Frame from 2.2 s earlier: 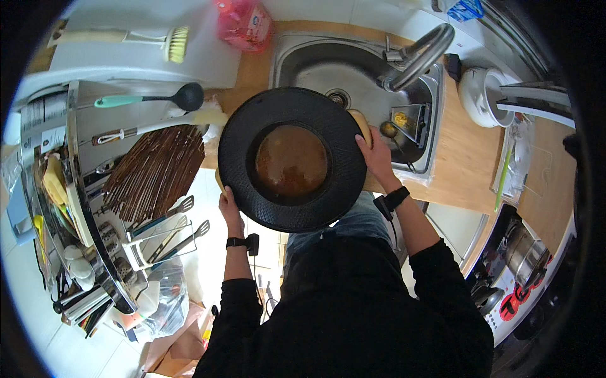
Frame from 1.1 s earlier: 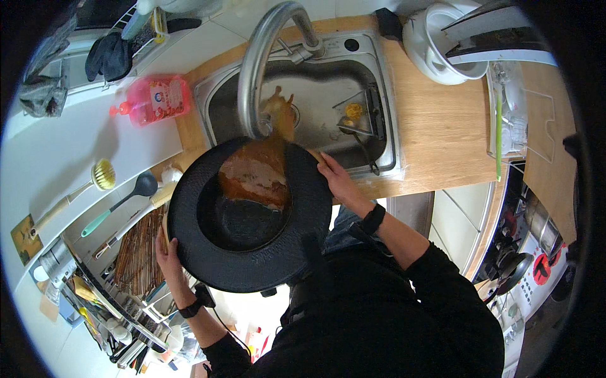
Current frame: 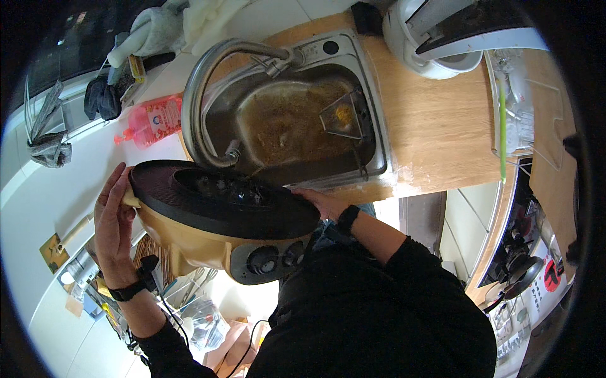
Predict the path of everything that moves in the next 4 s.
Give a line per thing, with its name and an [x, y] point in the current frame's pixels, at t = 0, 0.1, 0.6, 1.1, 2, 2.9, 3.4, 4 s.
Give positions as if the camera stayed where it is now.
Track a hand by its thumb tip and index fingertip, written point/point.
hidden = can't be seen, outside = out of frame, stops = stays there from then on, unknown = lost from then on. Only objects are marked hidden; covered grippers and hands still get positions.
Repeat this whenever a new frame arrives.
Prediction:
black round electric hot pot: [223, 210] [225, 209] [224, 216] [239, 211] [280, 168] [273, 160] stops
curved steel faucet: [201, 76] [201, 76] [201, 76] [201, 76] [201, 76] [249, 55] [158, 150] [174, 122]
left hand: [118, 180]/[124, 165] [120, 182]/[124, 167] [119, 198]/[123, 183] [150, 237]/[152, 227] [237, 199]/[244, 199] [242, 199]/[246, 201] [244, 197]/[247, 199] [247, 202]/[249, 201]
right hand: [296, 193]/[288, 194] [293, 189]/[285, 192] [293, 186]/[285, 191] [309, 151]/[310, 146] [334, 122]/[341, 109] [287, 82]/[268, 63] [244, 138]/[252, 119] [237, 135]/[246, 125]

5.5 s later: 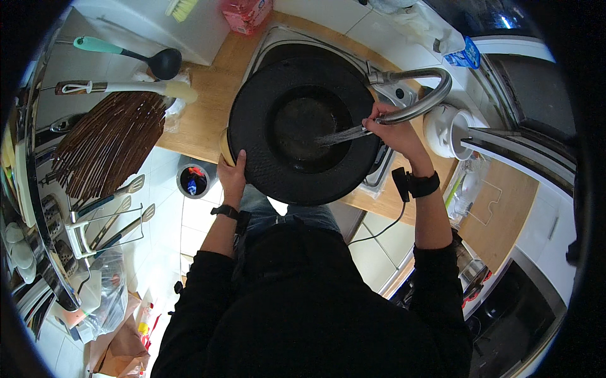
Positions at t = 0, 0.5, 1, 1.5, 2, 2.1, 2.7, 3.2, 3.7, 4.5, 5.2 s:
curved steel faucet: [439, 91] [439, 92] [438, 89] [434, 85] [438, 91] [438, 89] [436, 84] [435, 78] [431, 73] [430, 79] [436, 82]
right hand: [363, 122]/[375, 125] [365, 127]/[378, 132] [362, 132]/[364, 125] [350, 80]/[350, 69] [367, 75]/[368, 63] [369, 81]/[369, 69] [382, 104]/[380, 88] [354, 113]/[365, 105] [347, 101]/[357, 96] [370, 74]/[365, 66] [204, 0]/outside

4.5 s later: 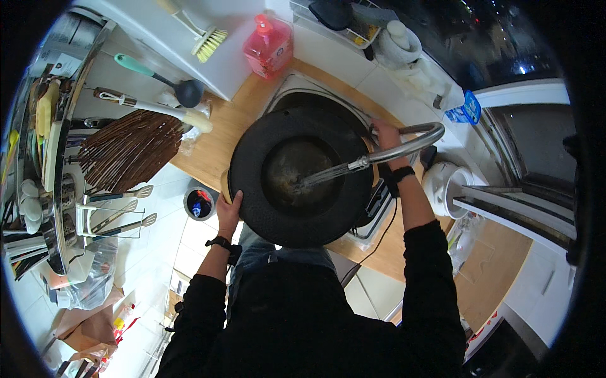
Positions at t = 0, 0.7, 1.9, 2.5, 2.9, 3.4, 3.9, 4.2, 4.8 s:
dish brush with yellow bristles: [187, 23] [187, 23] [317, 204] [331, 205] [311, 206] [290, 211] [284, 162] [280, 200] [283, 165]
left hand: [241, 191]/[236, 189] [254, 190]/[236, 183] [248, 190]/[232, 183] stops
right hand: [374, 129]/[371, 120] [213, 57]/[226, 18] [324, 236]/[327, 221] [345, 232]/[346, 214] [325, 239]/[324, 218] [296, 237]/[299, 220] [267, 178]/[262, 175] [277, 225]/[280, 212] [270, 182]/[264, 183]

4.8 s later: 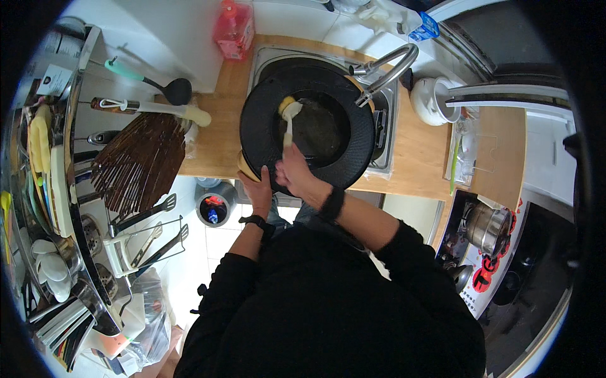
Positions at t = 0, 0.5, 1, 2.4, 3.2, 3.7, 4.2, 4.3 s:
black round electric hot pot: [308, 129] [308, 131] [308, 133] [307, 131] [311, 132] [311, 142] stops
dish brush with yellow bristles: [289, 128] [304, 120] [333, 155] [344, 134] [323, 148] [350, 136] [340, 131] [348, 146]
left hand: [266, 166]/[242, 165] [267, 167]/[241, 166] [265, 165]/[243, 164] [273, 161]/[254, 167] [280, 169]/[263, 174] [277, 176]/[261, 181] stops
right hand: [285, 146]/[280, 149] [298, 136]/[293, 132] [355, 157]/[345, 149] [358, 132]/[355, 129] [349, 147]/[333, 143] [371, 141]/[361, 133] [355, 135]/[342, 128] [370, 146]/[358, 139]

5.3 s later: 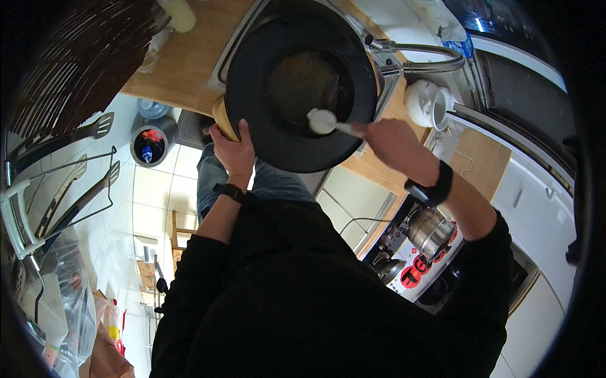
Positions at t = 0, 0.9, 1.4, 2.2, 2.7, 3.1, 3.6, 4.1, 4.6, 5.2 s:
black round electric hot pot: [301, 94] [301, 90] [298, 89] [299, 90] [299, 90] [297, 90] [288, 93] [280, 101] [286, 87] [318, 73]
dish brush with yellow bristles: [341, 127] [323, 74] [320, 65] [314, 86] [307, 114] [360, 106] [380, 80] [364, 91] [323, 99] [288, 97]
left hand: [245, 120]/[222, 123] [245, 121]/[222, 123] [241, 121]/[219, 123] [241, 121]/[218, 121] [241, 121]/[216, 121] [236, 122]/[215, 120] [207, 122]/[190, 117] [176, 77]/[164, 79] outside unknown
right hand: [371, 136]/[362, 128] [359, 102]/[339, 78] [362, 89]/[339, 68] [335, 122]/[327, 95] [334, 145]/[325, 120] [373, 138]/[378, 139] [368, 84]/[361, 89] [352, 107]/[351, 117] [325, 116]/[316, 111] [305, 113]/[287, 115]

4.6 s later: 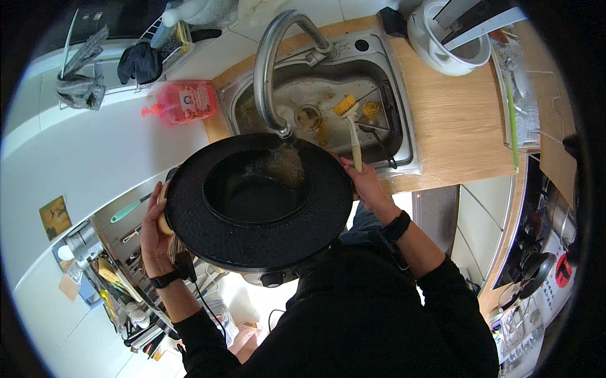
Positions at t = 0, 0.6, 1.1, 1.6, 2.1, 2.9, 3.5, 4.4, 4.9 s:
black round electric hot pot: [259, 202] [243, 201] [246, 205] [280, 187] [296, 171] [303, 179] [303, 179] [307, 175] [303, 180]
dish brush with yellow bristles: [353, 132] [326, 154] [326, 157] [362, 104] [371, 90] [397, 105] [386, 99] [380, 111] [380, 111]
gray striped cloth: [82, 77] [82, 77] [82, 77] [82, 77] [82, 77] [82, 77] [82, 77] [82, 77] [108, 38]
left hand: [164, 201]/[165, 183] [120, 157]/[133, 142] [124, 162]/[136, 147] [202, 211]/[207, 211] [244, 201]/[248, 197] [249, 214]/[255, 210] [248, 211]/[256, 212] [257, 199]/[261, 206] [258, 198]/[261, 207]
right hand: [345, 163]/[341, 160] [323, 176]/[316, 184] [323, 179]/[315, 187] [356, 139]/[352, 132] [365, 124]/[364, 119] [412, 135]/[418, 138] [403, 136]/[412, 121] [180, 25]/[171, 15] [169, 19]/[173, 9]

